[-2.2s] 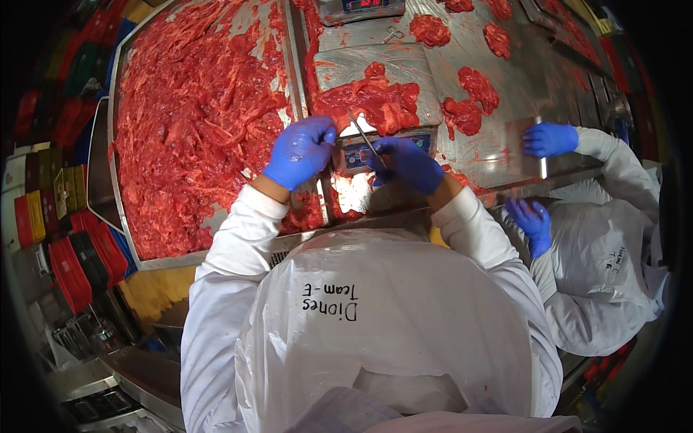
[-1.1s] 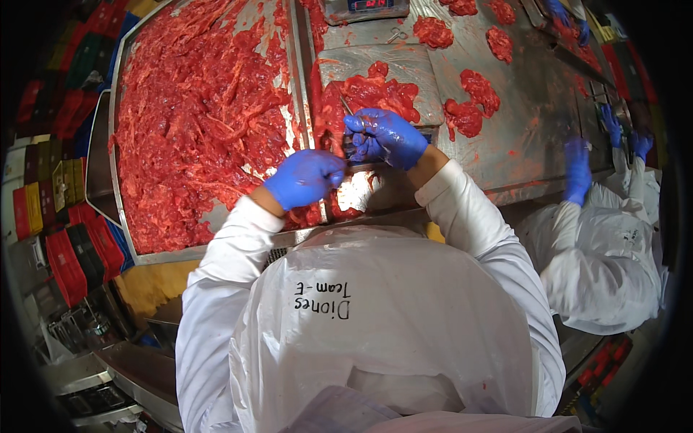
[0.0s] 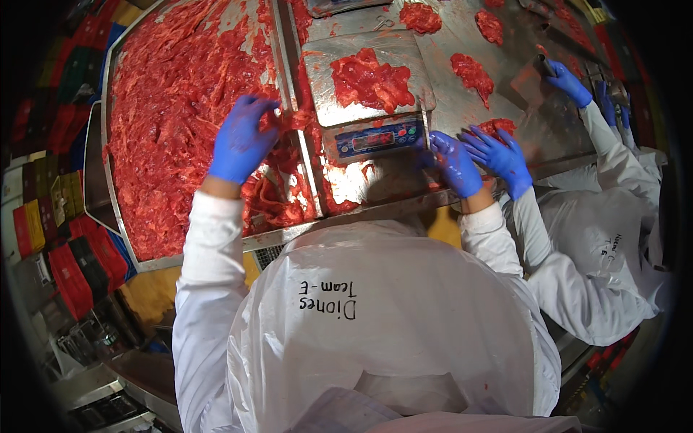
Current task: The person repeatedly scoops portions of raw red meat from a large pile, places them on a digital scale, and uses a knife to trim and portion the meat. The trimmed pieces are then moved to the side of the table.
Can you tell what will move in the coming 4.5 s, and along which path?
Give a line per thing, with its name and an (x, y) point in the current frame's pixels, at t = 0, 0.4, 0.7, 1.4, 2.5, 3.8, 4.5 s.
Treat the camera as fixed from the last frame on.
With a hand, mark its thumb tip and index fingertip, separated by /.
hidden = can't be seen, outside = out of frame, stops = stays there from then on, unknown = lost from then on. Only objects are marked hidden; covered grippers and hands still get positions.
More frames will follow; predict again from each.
metal scissors: (426, 130) (378, 121) (373, 123) (351, 108) (465, 109) (506, 163) (469, 133)
raw red meat portion: (371, 81) (371, 81) (371, 81) (356, 82) (491, 127) stops
left hand: (273, 125)/(276, 113) (345, 121)/(344, 112) (343, 124)/(343, 113) (332, 127)/(335, 116) (266, 126)/(244, 100) (305, 100)/(302, 74) (315, 99)/(318, 84)
right hand: (421, 148)/(416, 149) (391, 143)/(384, 147) (384, 135)/(377, 139) (356, 131)/(372, 133) (451, 122)/(444, 118) (516, 157)/(493, 148) (446, 139)/(454, 129)

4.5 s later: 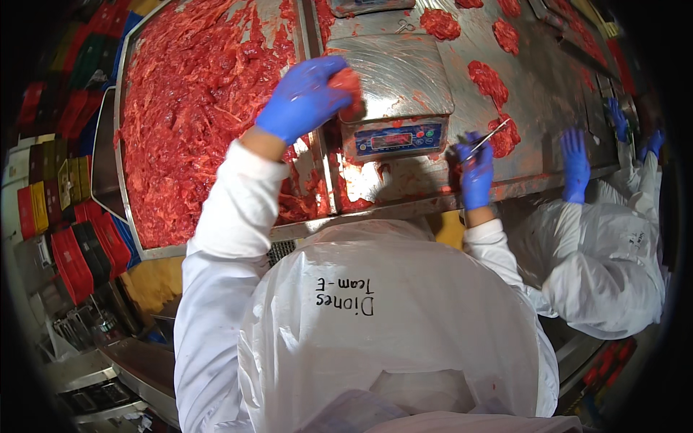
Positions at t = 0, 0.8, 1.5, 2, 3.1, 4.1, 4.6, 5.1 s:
metal scissors: (484, 140) (433, 171) (459, 162) (436, 66) (496, 142) (454, 169) (434, 181) (434, 173)
raw red meat portion: (346, 92) (370, 90) (392, 92) (385, 71) (387, 77) (438, 73) (511, 139) (511, 139)
raw red meat portion: hidden hidden hidden hidden hidden hidden (209, 202) (300, 129)
left hand: (340, 93)/(343, 79) (317, 97)/(314, 81) (284, 101)/(279, 83) (344, 90)/(342, 79) (284, 128)/(275, 125) (256, 116)/(247, 102) (227, 197)/(216, 198) (311, 146)/(310, 141)
right hand: (462, 144)/(470, 135) (417, 182)/(436, 157) (438, 174)/(448, 161) (413, 93)/(417, 85) (476, 147)/(473, 140) (369, 66)/(394, 43) (426, 193)/(436, 184) (426, 191)/(435, 178)

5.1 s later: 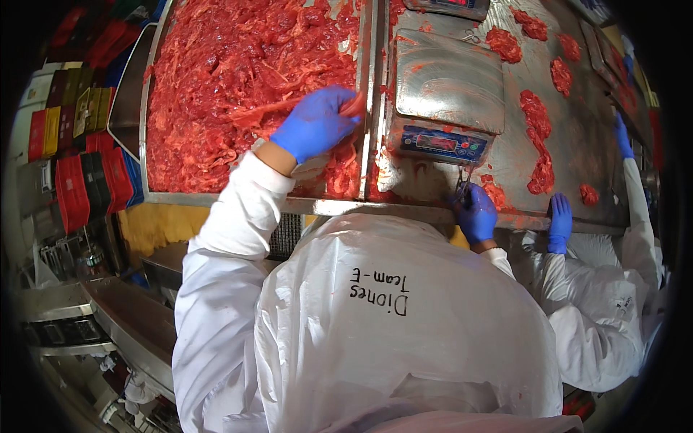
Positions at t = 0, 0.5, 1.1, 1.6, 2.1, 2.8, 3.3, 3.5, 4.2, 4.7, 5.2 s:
metal scissors: (463, 184) (465, 185) (463, 188) (454, 188) (441, 121) (430, 120) (509, 157) (481, 106) (521, 149) (537, 171) (472, 187)
raw red meat portion: (350, 106) (451, 81) (451, 81) (451, 81) (448, 81) (446, 82) (450, 83) (450, 83) (471, 114) (522, 130) (522, 130)
left hand: (360, 127)/(359, 121) (370, 81)/(367, 70) (422, 87)/(421, 75) (379, 129)/(384, 121) (412, 105)/(408, 91) (402, 127)/(396, 117) (297, 100)/(285, 86) (404, 80)/(405, 45) (470, 136)/(475, 90) (273, 54)/(253, 36) (297, 140)/(289, 121)
right hand: (452, 199)/(464, 190) (451, 199)/(462, 192) (448, 199)/(461, 191) (448, 202)/(461, 189) (435, 146)/(440, 139) (426, 136)/(423, 142) (491, 169)/(484, 162) (474, 129)/(470, 115) (467, 121)/(483, 94) (550, 167)/(542, 159) (451, 200)/(480, 170)

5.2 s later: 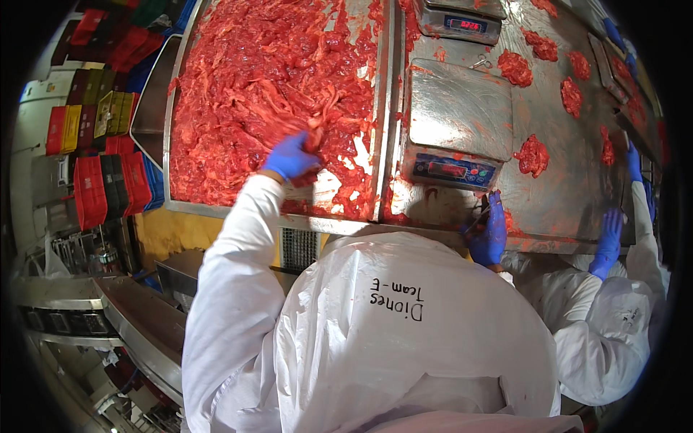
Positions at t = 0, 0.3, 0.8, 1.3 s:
raw red meat portion: (312, 139) (367, 173) (370, 138) (464, 108)
left hand: (317, 162)/(309, 143) (364, 178)/(367, 170) (385, 125)/(384, 126) (357, 104)/(354, 89)
right hand: (462, 223)/(490, 194) (462, 223)/(487, 193) (457, 222)/(483, 192) (478, 212)/(488, 195)

